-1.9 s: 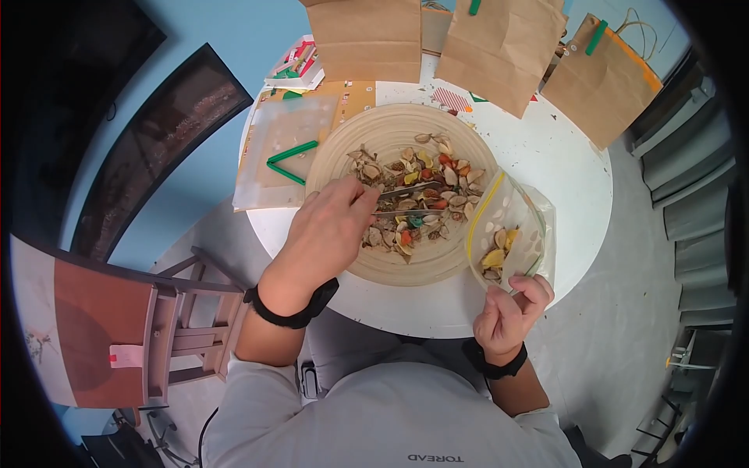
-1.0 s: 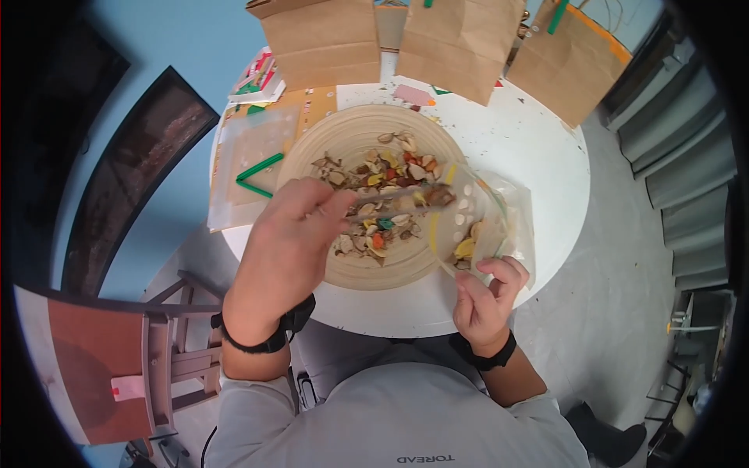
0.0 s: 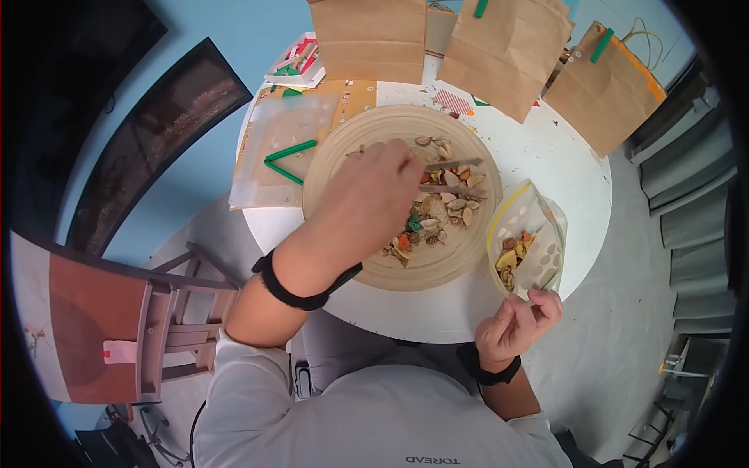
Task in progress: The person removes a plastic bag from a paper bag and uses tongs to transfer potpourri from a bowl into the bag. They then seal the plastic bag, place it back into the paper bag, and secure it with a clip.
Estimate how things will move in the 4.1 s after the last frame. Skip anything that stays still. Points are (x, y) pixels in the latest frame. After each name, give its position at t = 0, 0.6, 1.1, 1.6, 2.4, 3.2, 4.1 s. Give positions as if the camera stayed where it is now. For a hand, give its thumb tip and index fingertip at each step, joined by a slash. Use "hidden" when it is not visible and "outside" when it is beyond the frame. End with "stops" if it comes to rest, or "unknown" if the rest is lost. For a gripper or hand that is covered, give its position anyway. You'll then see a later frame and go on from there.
metal tongs: (442, 178) (410, 191) (393, 187) (398, 194) (400, 183) (395, 198) (398, 197)
clear plastic zip bag: (527, 242) (514, 237) stops
left hand: (410, 191)/(418, 165) (366, 206)/(385, 183) (361, 209)/(362, 185) (364, 212)/(370, 190) (359, 204)/(369, 180) (359, 214)/(369, 191) (356, 215)/(370, 187)
right hand: (506, 299)/(506, 297) (491, 296)/(490, 294) (488, 297)/(486, 293) (487, 298)/(485, 294) (483, 297)/(478, 287) stops

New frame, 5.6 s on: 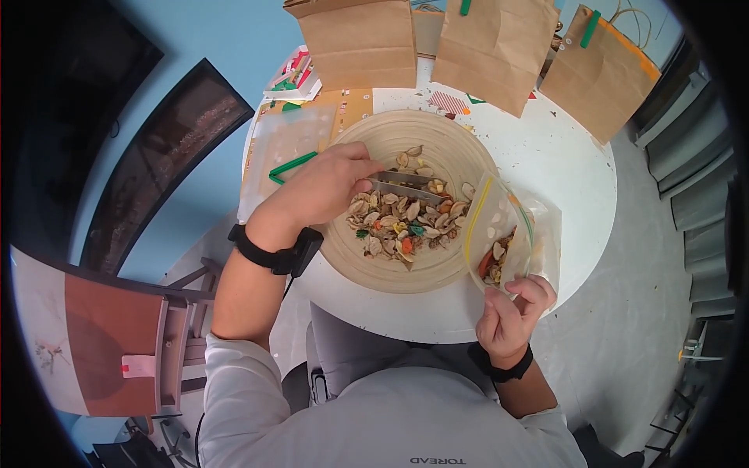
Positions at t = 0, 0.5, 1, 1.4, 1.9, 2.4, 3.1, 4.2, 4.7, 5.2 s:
metal tongs: (404, 186) (397, 179) (383, 202) (400, 210) (397, 207) (463, 236) (358, 228) (465, 240) (353, 254) (377, 228)
left hand: (367, 186)/(379, 171) (354, 190)/(365, 169) (347, 218)/(350, 193) (375, 228)/(369, 205) (371, 221)/(367, 206) (424, 254)/(432, 221) (345, 245)/(327, 223) (439, 258)/(428, 228) (342, 274)/(320, 252) (361, 248)/(342, 236)

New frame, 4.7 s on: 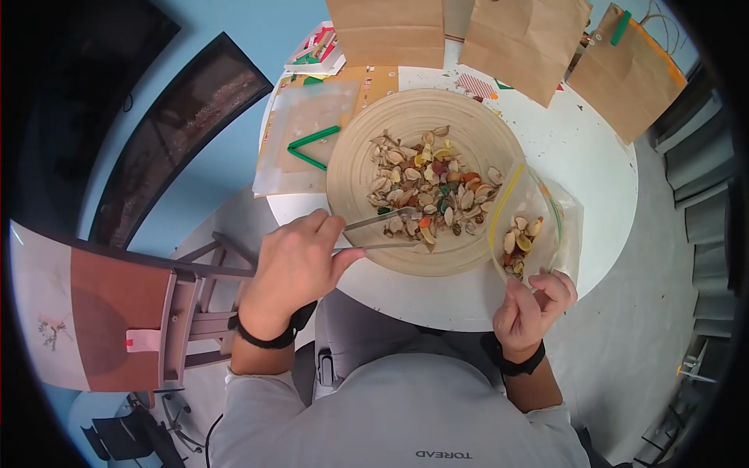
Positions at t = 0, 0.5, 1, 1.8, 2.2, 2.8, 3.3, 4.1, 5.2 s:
metal tongs: (374, 232) (401, 206) (421, 200) (482, 210) (405, 155) (422, 165) (487, 190) (465, 175) (431, 157)
left hand: (361, 252)/(339, 227) (382, 226)/(363, 212) (399, 219)/(387, 197) (452, 236)/(448, 198) (389, 175)/(367, 157) (401, 180)/(389, 163) (448, 212)/(441, 184) (448, 197)/(422, 178) (406, 171)/(394, 156)
right hand: (513, 293)/(504, 284) (511, 290)/(503, 282) (508, 290)/(502, 282) (510, 287)/(504, 279) (513, 287)/(508, 281) (510, 287)/(506, 279) (507, 284)/(504, 276) (529, 290)/(526, 288) (516, 282)/(514, 278)

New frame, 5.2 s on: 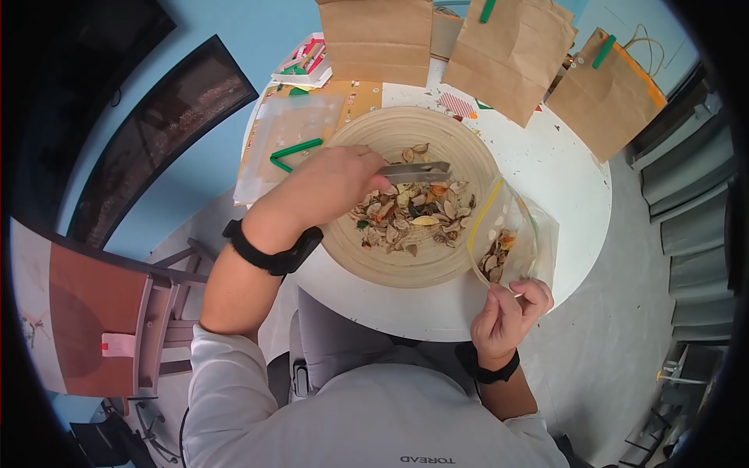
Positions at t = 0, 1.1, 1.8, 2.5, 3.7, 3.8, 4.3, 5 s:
metal tongs: (411, 173) (409, 178) (428, 188) (427, 179) (462, 233) (448, 211) (433, 228) (401, 220)
left hand: (386, 186)/(375, 171) (385, 197)/(372, 180) (408, 202)/(387, 188) (398, 202)/(381, 186) (428, 246)/(411, 227) (420, 237)/(403, 219) (416, 243)/(394, 237) (389, 247)/(367, 235)
right hand: (490, 293)/(489, 289) (487, 294)/(485, 287) (496, 295)/(494, 291) (489, 293)/(488, 288) (504, 293)/(502, 290) (509, 295)/(507, 292) (504, 294)/(502, 290) (491, 292)/(488, 290)

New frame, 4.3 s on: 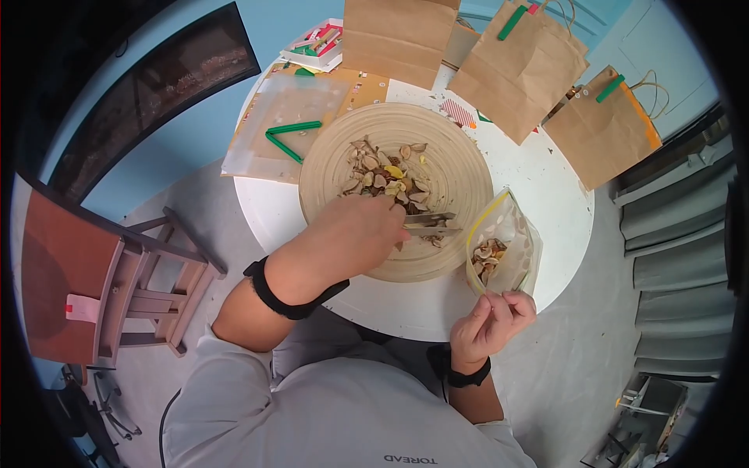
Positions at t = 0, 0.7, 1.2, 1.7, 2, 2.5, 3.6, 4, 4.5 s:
metal tongs: (424, 225) (395, 211) (400, 217) (449, 218) (448, 226) (380, 197) (472, 241) (390, 216) (445, 247)
left hand: (405, 237)/(383, 228) (379, 237)/(359, 222) (385, 231)/(363, 226) (422, 238)/(404, 223) (411, 246)/(404, 217) (356, 216)/(340, 196) (432, 259)/(434, 230) (363, 243)/(355, 208) (411, 257)/(410, 228)
right hand: (484, 298)/(484, 294) (471, 295)/(470, 293) (467, 296)/(464, 292) (462, 297)/(461, 289) (472, 304)/(472, 296) (468, 301)/(467, 297) (464, 305)/(460, 294) stops

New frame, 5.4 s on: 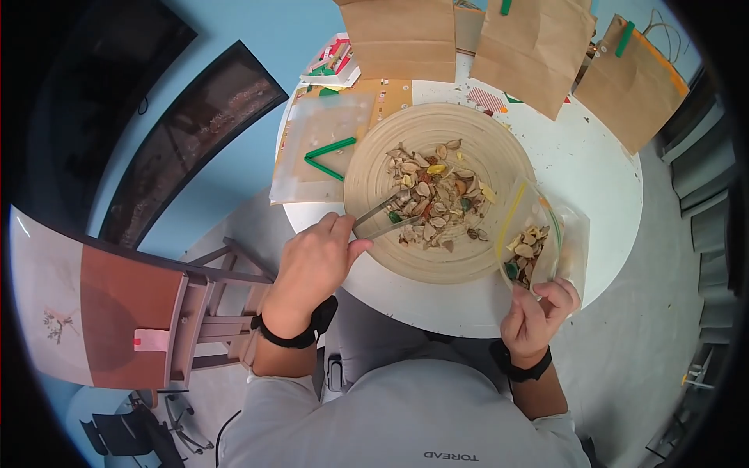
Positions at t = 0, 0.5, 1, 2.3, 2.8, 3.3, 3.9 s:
metal tongs: (382, 219) (396, 211) (509, 249) (396, 191) (400, 162) (423, 188) (478, 215)
left hand: (367, 244)/(349, 223) (376, 234)/(363, 222) (473, 265)/(473, 236) (377, 203)/(363, 190) (386, 178)/(368, 164) (403, 199)/(392, 184) (449, 235)/(445, 208)

